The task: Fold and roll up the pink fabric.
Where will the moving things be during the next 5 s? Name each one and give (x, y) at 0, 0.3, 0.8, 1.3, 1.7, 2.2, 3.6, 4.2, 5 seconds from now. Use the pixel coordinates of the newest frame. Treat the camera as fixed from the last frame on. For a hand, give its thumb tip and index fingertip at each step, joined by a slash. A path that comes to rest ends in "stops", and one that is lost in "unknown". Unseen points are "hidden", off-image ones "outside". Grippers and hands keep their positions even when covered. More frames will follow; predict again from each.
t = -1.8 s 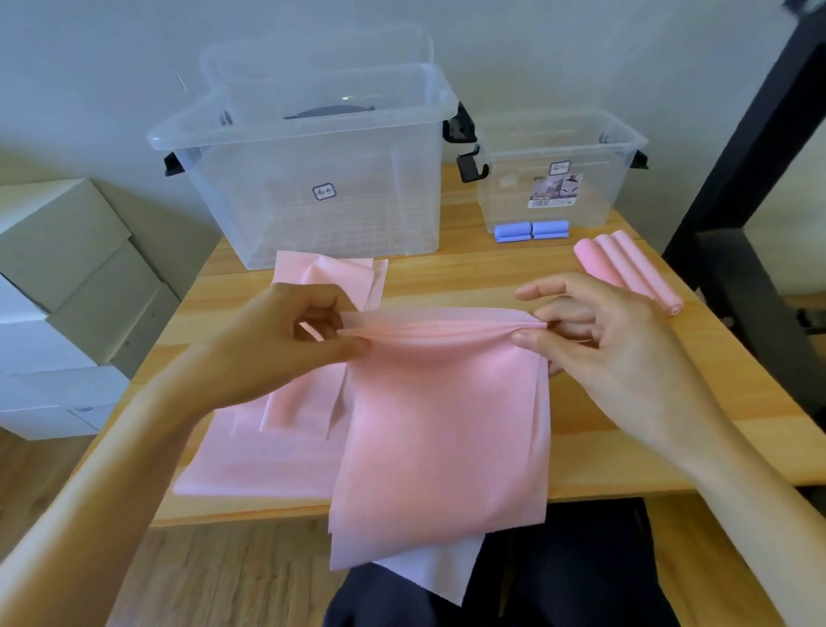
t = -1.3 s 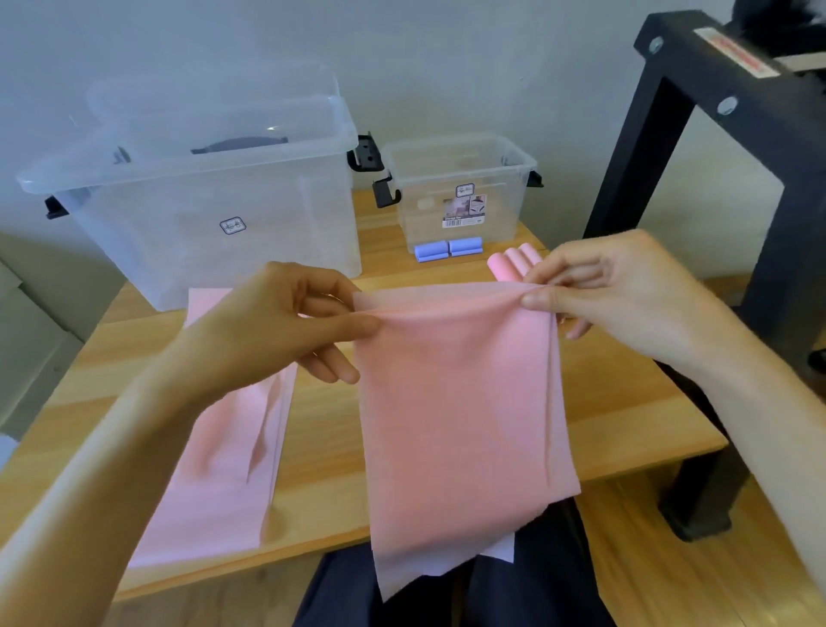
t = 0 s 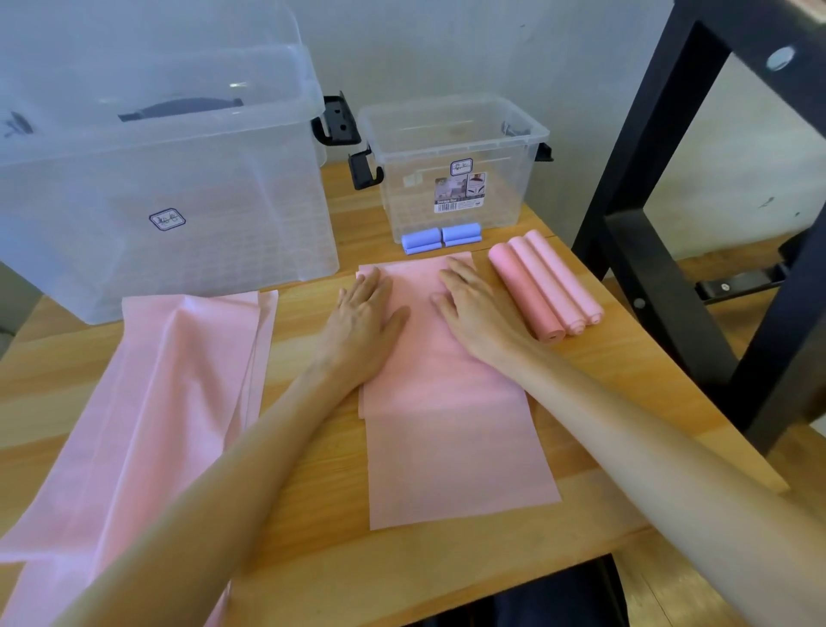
left hand: (401, 308)/(385, 274) (396, 340)/(394, 298) (439, 557)/(441, 511) (421, 499)/(424, 506) (418, 509)/(426, 507) (421, 501)/(438, 498) (410, 515)/(420, 508) (400, 506)/(405, 514) (411, 521)/(410, 519)
right hand: (436, 292)/(445, 280) (454, 323)/(449, 292) (529, 538)/(517, 515) (496, 520)/(494, 499) (496, 500)/(515, 506) (502, 488)/(513, 490) (517, 503)/(520, 495) (513, 496)/(531, 497) (522, 503)/(531, 497)

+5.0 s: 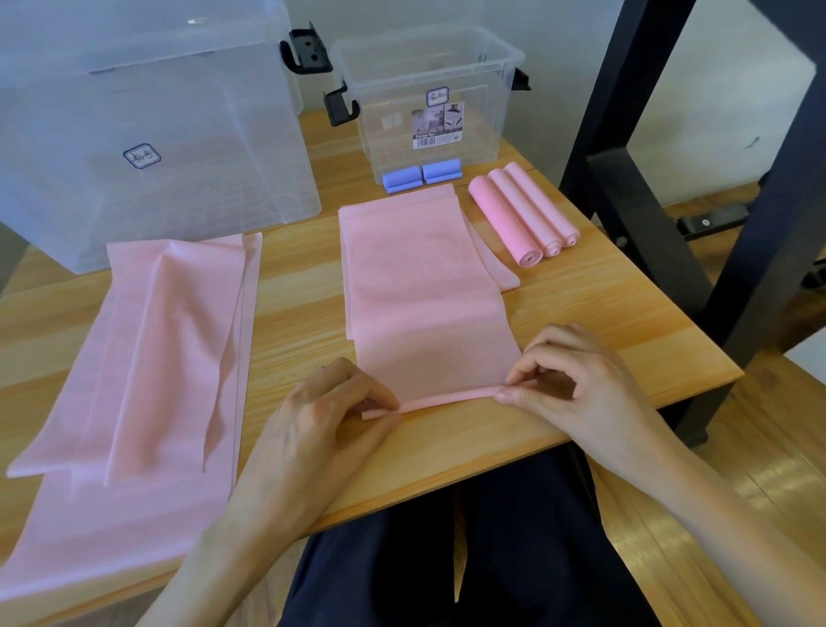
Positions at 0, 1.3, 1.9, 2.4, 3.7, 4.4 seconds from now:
left hand: (397, 416)/(397, 414) (382, 417)/(387, 419) (389, 419)/(388, 417) (385, 408)/(389, 412) (376, 400)/(382, 397) (376, 397)/(381, 396)
right hand: (498, 394)/(508, 394) (502, 402)/(504, 397) (506, 401)/(502, 393) (509, 390)/(505, 383) (511, 382)/(503, 372) (509, 382)/(502, 378)

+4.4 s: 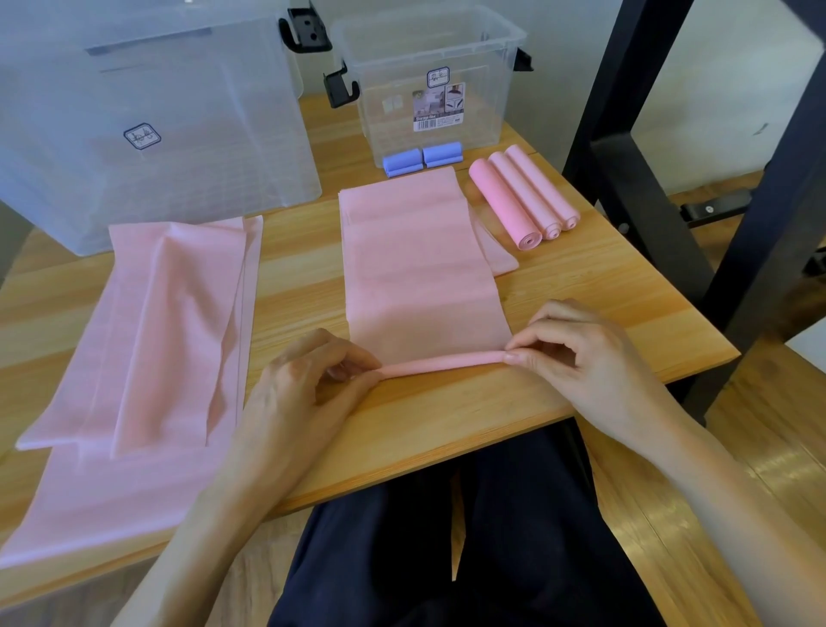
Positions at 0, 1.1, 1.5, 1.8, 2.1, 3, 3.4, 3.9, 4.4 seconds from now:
pink fabric strip: (418, 274) (420, 276) (420, 275) (419, 271) (418, 265) (413, 256) stops
left hand: (374, 374)/(380, 373) (387, 375)/(387, 371) (384, 377)/(388, 370) (387, 361)/(382, 366) (372, 337)/(376, 348) (409, 326)/(429, 312) (408, 331)/(424, 315) (409, 330)/(426, 319) (403, 311)/(426, 309)
right hand: (506, 359)/(500, 356) (503, 352)/(502, 349) (501, 363)/(499, 351) (506, 346)/(498, 348) (510, 340)/(499, 346) (467, 337)/(480, 272) (463, 329)/(483, 258) (470, 323)/(451, 316) (467, 303)/(456, 315)

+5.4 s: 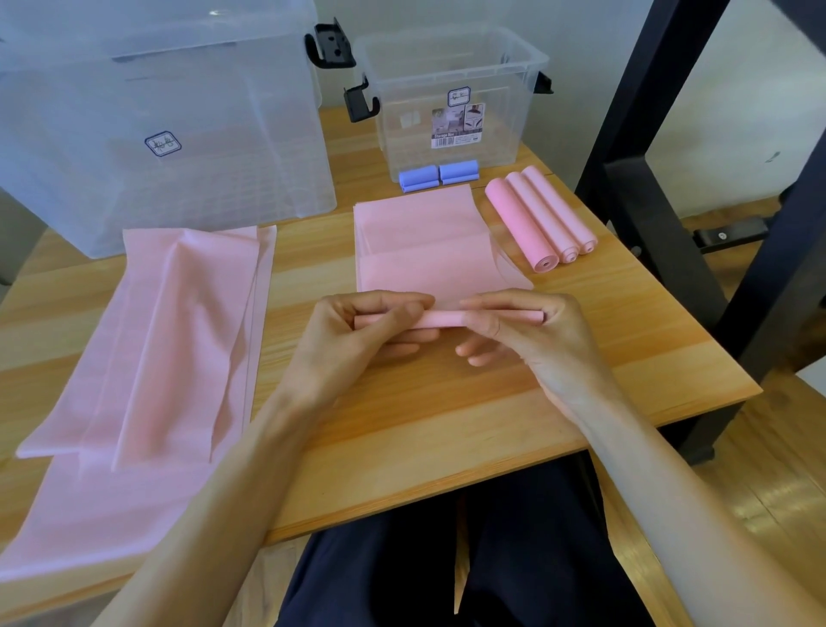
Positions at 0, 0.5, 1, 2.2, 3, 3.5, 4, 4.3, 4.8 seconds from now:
left hand: (418, 307)/(431, 300) (420, 320)/(432, 313) (425, 324)/(435, 316) (427, 329)/(433, 323) (427, 327)/(433, 324) (429, 326)/(434, 322) (427, 330)/(433, 321) (424, 323)/(430, 322) (432, 334)/(436, 322)
right hand: (469, 315)/(458, 306) (464, 324)/(454, 317) (467, 317)/(455, 319) (463, 325)/(456, 321) (457, 332)/(456, 322) (460, 334)/(459, 323) (466, 324)/(461, 326) (460, 330)/(457, 324) (466, 321)/(458, 320)

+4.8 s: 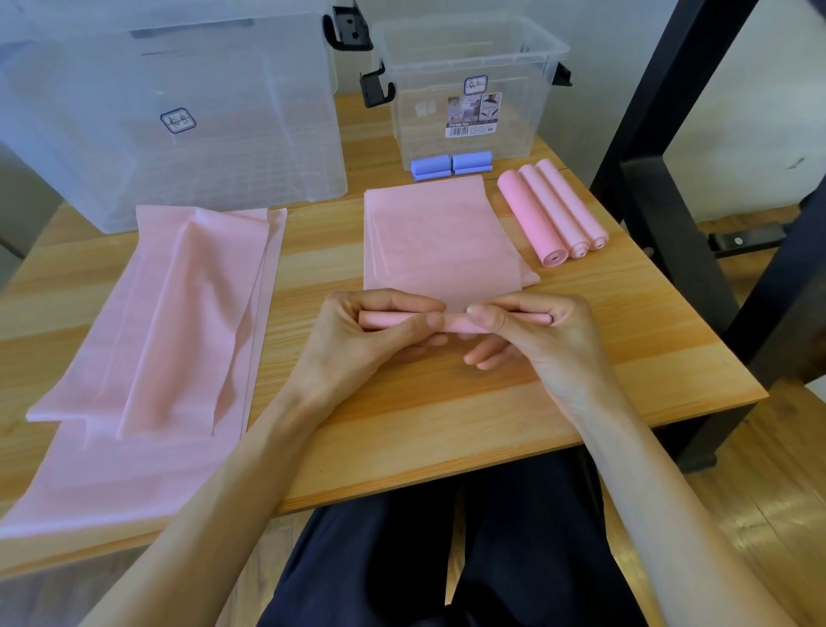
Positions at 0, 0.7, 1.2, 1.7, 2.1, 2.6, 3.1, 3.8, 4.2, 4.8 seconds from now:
left hand: (436, 321)/(441, 309) (428, 309)/(434, 313) (427, 305)/(435, 304) (429, 308)/(438, 308) (433, 318)/(438, 309) (426, 311)/(433, 307) stops
right hand: (471, 309)/(463, 308) (464, 325)/(460, 312) (469, 313)/(464, 308) (474, 307)/(465, 312) (469, 311)/(462, 313) (471, 309)/(462, 310) (462, 324)/(458, 309) (473, 310)/(464, 307) (471, 315)/(462, 310) (466, 321)/(460, 300)

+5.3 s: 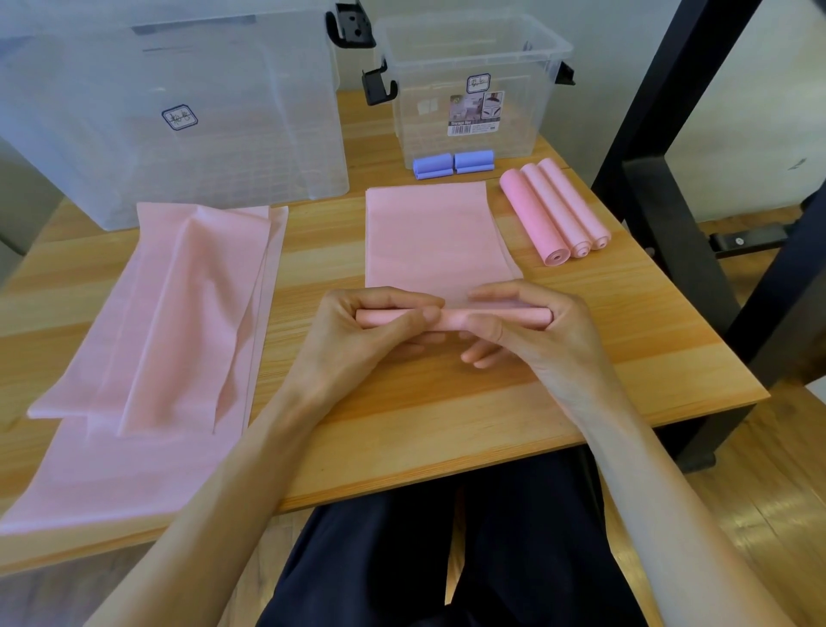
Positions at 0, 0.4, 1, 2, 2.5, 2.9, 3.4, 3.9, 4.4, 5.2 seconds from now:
pink fabric strip: (438, 262) (438, 262) (438, 263) (438, 262) (438, 262) (436, 263) (437, 263) (438, 260) (437, 250) (436, 242)
left hand: (433, 311)/(439, 305) (432, 310)/(439, 304) (428, 309)/(437, 303) (435, 309)/(440, 303) (431, 306)/(437, 302) (430, 306)/(436, 302) (434, 309)/(436, 297) (434, 309)/(435, 298) (438, 296)/(436, 286) (436, 262)/(445, 257)
right hand: (468, 319)/(465, 300) (473, 314)/(466, 309) (466, 325)/(462, 306) (474, 314)/(464, 308) (473, 315)/(463, 310) (472, 318)/(464, 307) (473, 315)/(463, 306) (473, 318)/(465, 303) (466, 295)/(460, 293) (476, 261)/(467, 260)

